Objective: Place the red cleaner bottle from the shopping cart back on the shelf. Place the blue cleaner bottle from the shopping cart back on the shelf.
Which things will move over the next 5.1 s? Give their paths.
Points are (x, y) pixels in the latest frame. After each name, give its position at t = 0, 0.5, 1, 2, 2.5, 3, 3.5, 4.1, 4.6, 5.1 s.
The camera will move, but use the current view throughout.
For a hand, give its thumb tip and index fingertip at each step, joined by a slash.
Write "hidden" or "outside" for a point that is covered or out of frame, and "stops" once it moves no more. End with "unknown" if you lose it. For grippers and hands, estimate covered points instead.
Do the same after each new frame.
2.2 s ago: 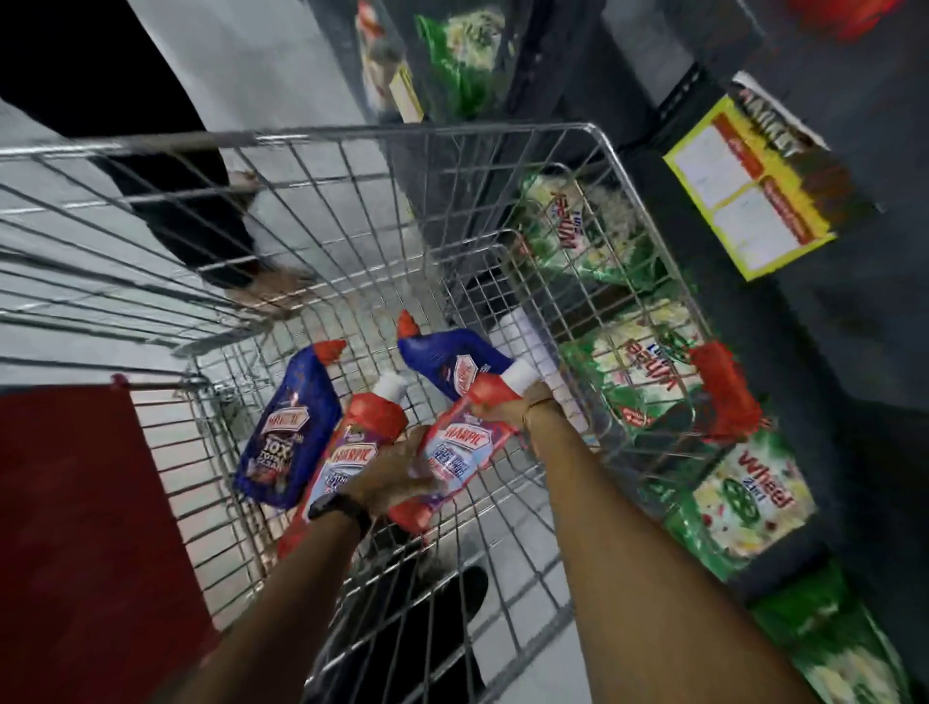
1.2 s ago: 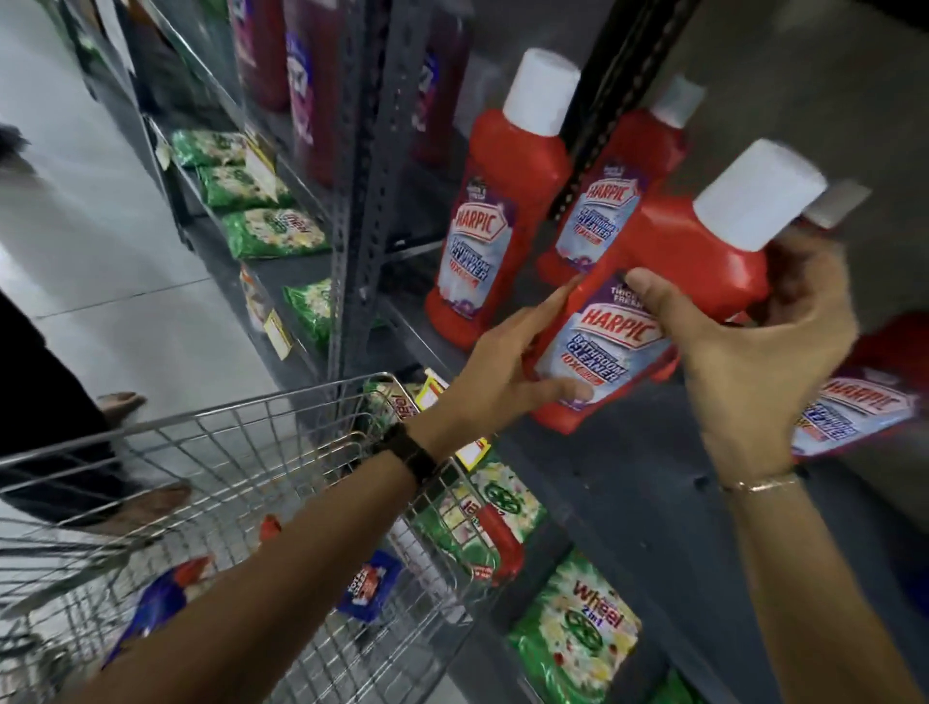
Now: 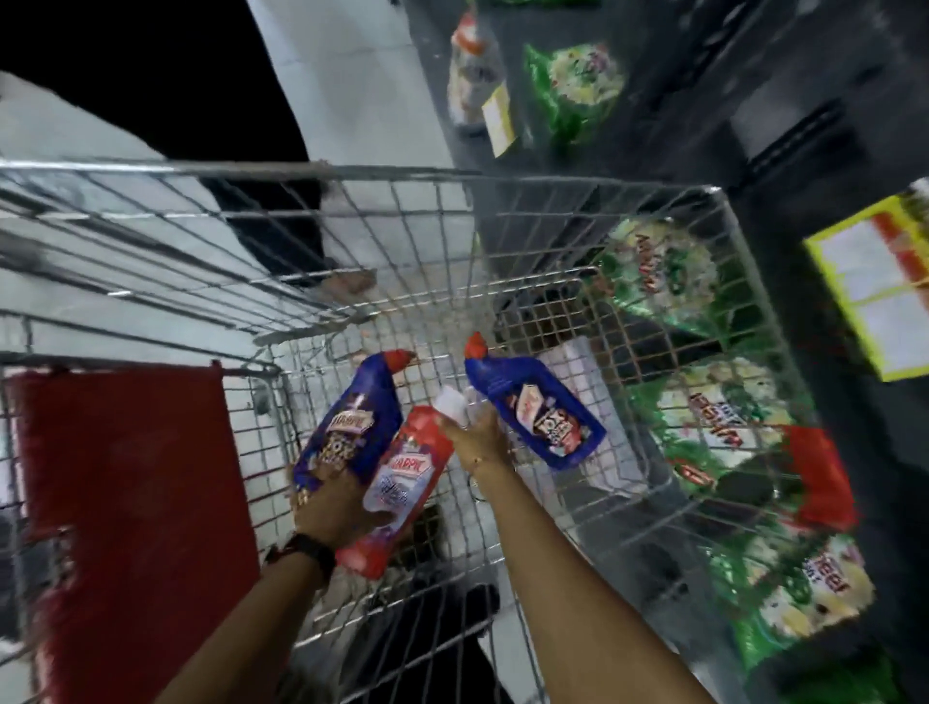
red Harpic bottle with white cap: (402, 482) (403, 490) (414, 489) outside outside outside stops
blue Harpic bottle with red nozzle: (537, 409) (537, 409) (537, 409) (537, 409) (537, 409) (537, 409) (537, 409) (528, 416) (567, 401) hidden
left hand: (402, 512)/(347, 485) (383, 525)/(373, 468) (389, 531)/(383, 475) outside outside outside (495, 427)/(501, 417) (527, 411)/(498, 407) (553, 409)/(535, 373) unknown
right hand: (431, 418)/(472, 407) (425, 436)/(449, 421) (447, 453)/(462, 435) unknown

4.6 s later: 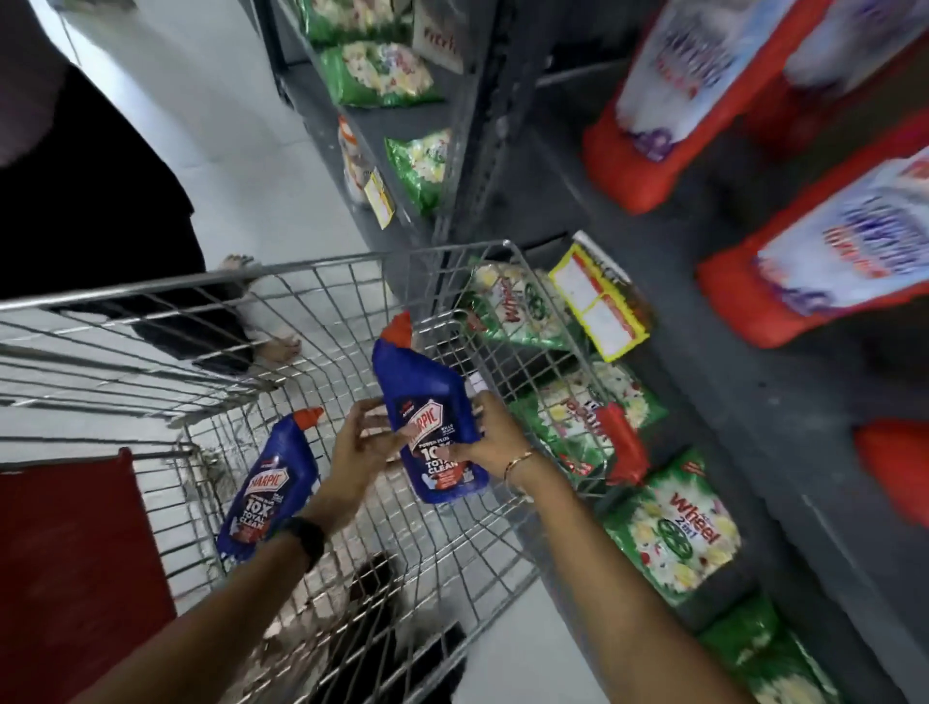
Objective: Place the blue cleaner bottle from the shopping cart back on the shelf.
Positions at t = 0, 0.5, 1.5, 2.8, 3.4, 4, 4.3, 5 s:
blue Harpic bottle with red nozzle: (430, 420) (795, 496) outside hidden hidden hidden hidden outside
blue Harpic bottle with red nozzle: (270, 488) (270, 488) (270, 488) (270, 488) (278, 489) (397, 465) (701, 585) outside
left hand: (416, 428)/(400, 402) (823, 616)/(736, 452) outside (207, 514)/(198, 484) (268, 520)/(261, 473) (378, 510)/(390, 428) (655, 635)/(667, 479) outside
right hand: (433, 458)/(460, 411) (694, 566)/(800, 494) outside (337, 473)/(348, 438) (282, 483)/(309, 464) (404, 466)/(442, 434) (729, 663)/(773, 537) outside

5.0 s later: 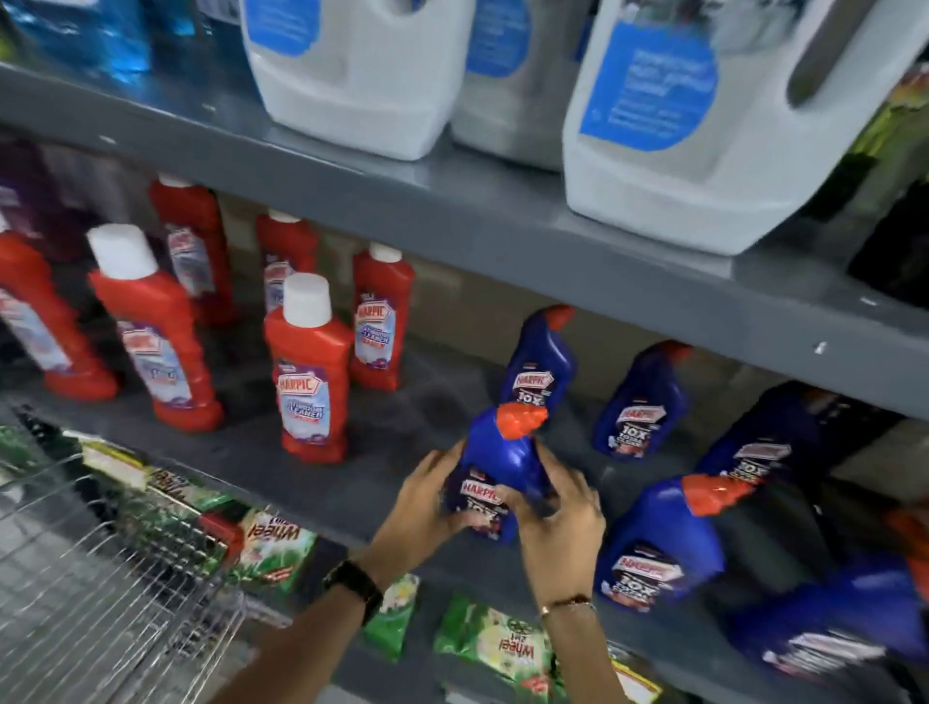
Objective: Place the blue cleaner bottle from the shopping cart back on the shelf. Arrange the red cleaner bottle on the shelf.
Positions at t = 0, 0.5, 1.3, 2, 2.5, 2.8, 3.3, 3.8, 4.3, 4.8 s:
blue Harpic bottle with red nozzle: (496, 473) (503, 472) (503, 472) (503, 472) (510, 482) (518, 488) (516, 483) (521, 491) stops
left hand: (487, 520)/(474, 443) (471, 540)/(462, 487) (613, 593)/(607, 552) (444, 540)/(428, 495) (469, 531)/(459, 470) (476, 540)/(467, 477) (477, 534)/(466, 474) (278, 477)/(268, 431) (298, 450)/(296, 412) (285, 458)/(288, 419)
right hand: (510, 497)/(536, 442) (536, 565)/(565, 529) (636, 604)/(667, 571) (526, 614)/(553, 575) (498, 544)/(530, 515) (508, 556)/(536, 519) (505, 546)/(534, 516) (349, 524)/(379, 479) (320, 460)/(346, 440) (308, 473)/(335, 451)

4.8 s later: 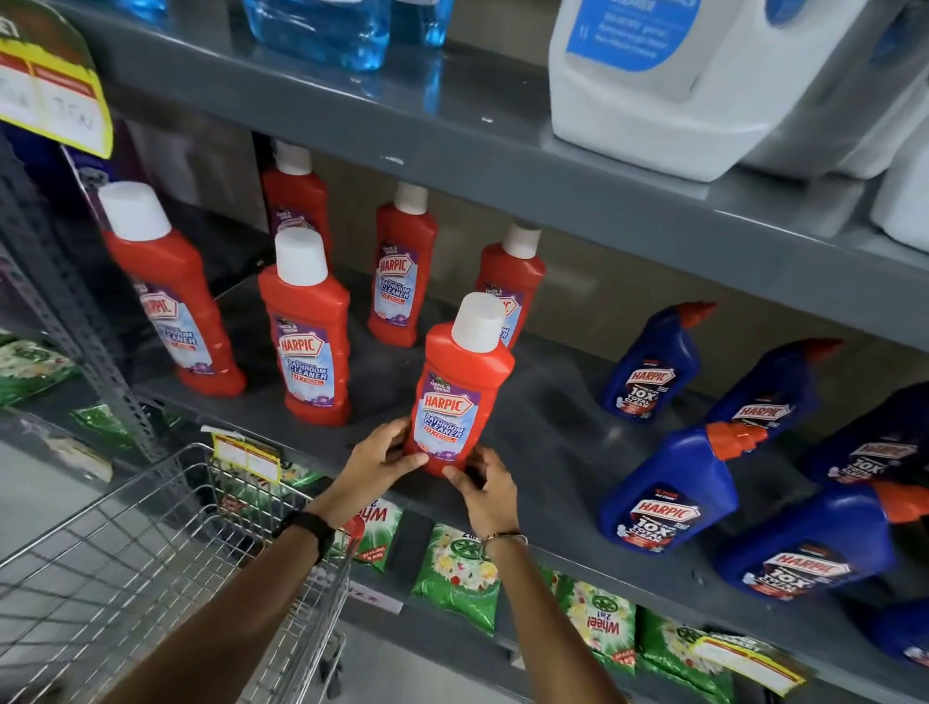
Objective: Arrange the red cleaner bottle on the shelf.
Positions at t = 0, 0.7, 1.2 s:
red Harpic bottle with white cap: (306, 334) (314, 339) (328, 347)
left hand: (425, 455)/(417, 415) (314, 402)/(291, 356) (314, 412)/(302, 367)
right hand: (445, 469)/(463, 446) (307, 449)/(342, 402) (320, 425)/(352, 410)

